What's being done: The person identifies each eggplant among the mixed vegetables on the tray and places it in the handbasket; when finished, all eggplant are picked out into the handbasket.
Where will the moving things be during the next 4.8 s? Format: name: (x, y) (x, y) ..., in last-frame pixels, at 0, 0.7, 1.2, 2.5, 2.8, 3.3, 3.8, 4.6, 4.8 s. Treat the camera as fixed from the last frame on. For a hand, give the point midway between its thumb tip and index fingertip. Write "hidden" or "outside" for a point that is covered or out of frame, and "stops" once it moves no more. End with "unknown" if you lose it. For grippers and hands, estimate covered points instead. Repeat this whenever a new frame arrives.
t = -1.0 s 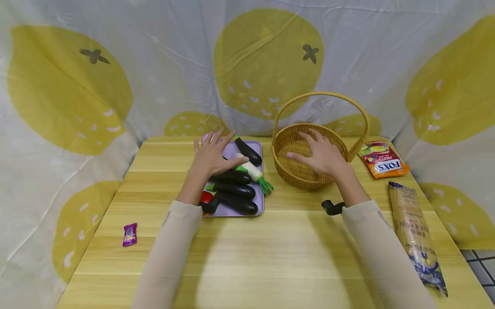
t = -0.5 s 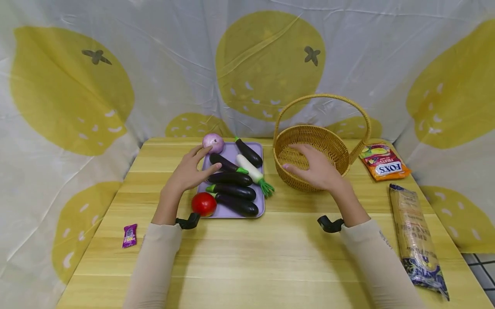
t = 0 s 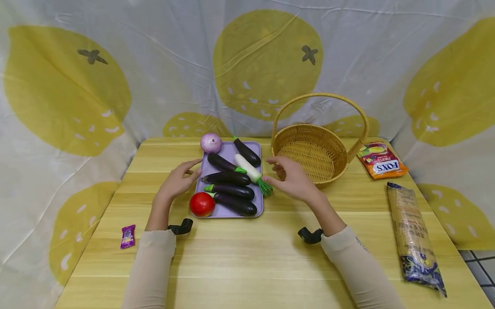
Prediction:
slender eggplant with a grayish stem: (228, 179) (228, 179) (228, 179) (230, 175) (241, 170) (272, 157) (300, 149) (305, 144) (305, 144)
right hand: (260, 170) (242, 177) (233, 178) (239, 174) (250, 170) (282, 159) (309, 151) (314, 144) (314, 144)

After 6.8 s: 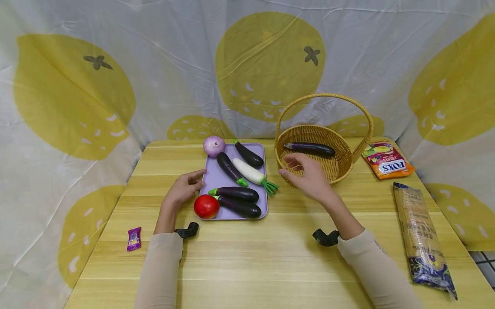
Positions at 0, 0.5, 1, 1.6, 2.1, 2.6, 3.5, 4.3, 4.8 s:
dark eggplant with a green stem: (237, 194) (237, 194) (237, 194) (237, 194) (235, 192) (235, 192) (242, 182) (283, 162) (306, 153)
right hand: (278, 165) (251, 183) (244, 188) (238, 192) (234, 192) (234, 190) (244, 181) (284, 163) (307, 153)

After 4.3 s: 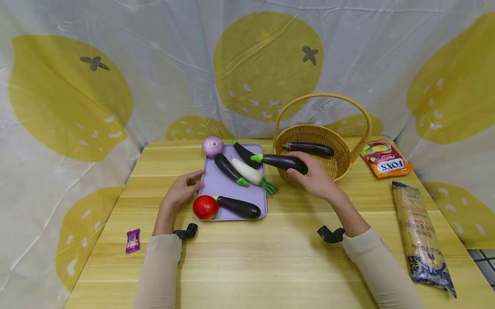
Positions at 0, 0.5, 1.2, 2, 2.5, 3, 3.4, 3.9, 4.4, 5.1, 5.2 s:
dark eggplant with a green stem: (282, 162) (305, 152) stops
right hand: (282, 163) (306, 153) (307, 153) (308, 151) (300, 157) (274, 174) (254, 188) (246, 195) (237, 201) (231, 207) (231, 208)

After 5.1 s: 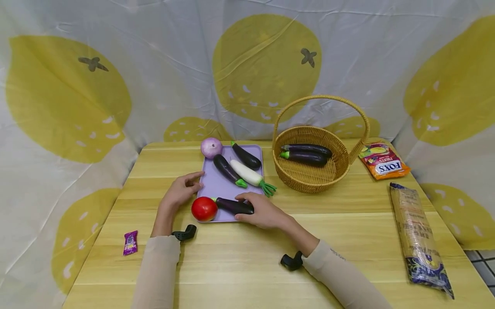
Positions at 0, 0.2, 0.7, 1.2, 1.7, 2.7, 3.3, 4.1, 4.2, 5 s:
dark eggplant with a green stem: (236, 207) (236, 207) (236, 203) (248, 190) (275, 172) (306, 157) (303, 161) (303, 165) stops
right hand: (230, 208) (230, 210) (233, 205) (247, 192) (272, 175) (307, 159) (303, 163) (302, 160) (301, 158) (260, 171)

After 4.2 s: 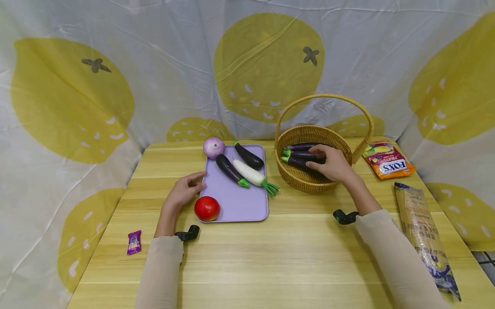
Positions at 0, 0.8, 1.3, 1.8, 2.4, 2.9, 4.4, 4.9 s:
dark eggplant with a green stem: (230, 170) (230, 170) (230, 170) (230, 170) (231, 167) (229, 166) (223, 178) (226, 176)
right hand: (303, 158) (262, 171) (242, 178) (235, 180) (227, 180) (224, 178) (229, 186) (237, 181)

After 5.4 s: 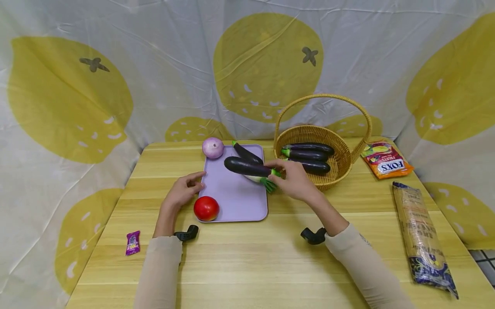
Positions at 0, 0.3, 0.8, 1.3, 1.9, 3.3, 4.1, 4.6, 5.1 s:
dark eggplant with a green stem: (248, 167) (268, 162) (299, 160) (304, 169) (306, 174) stops
right hand: (261, 172) (283, 168) (312, 164) (317, 170) (314, 169) (257, 163) (247, 158) (245, 155) (245, 154)

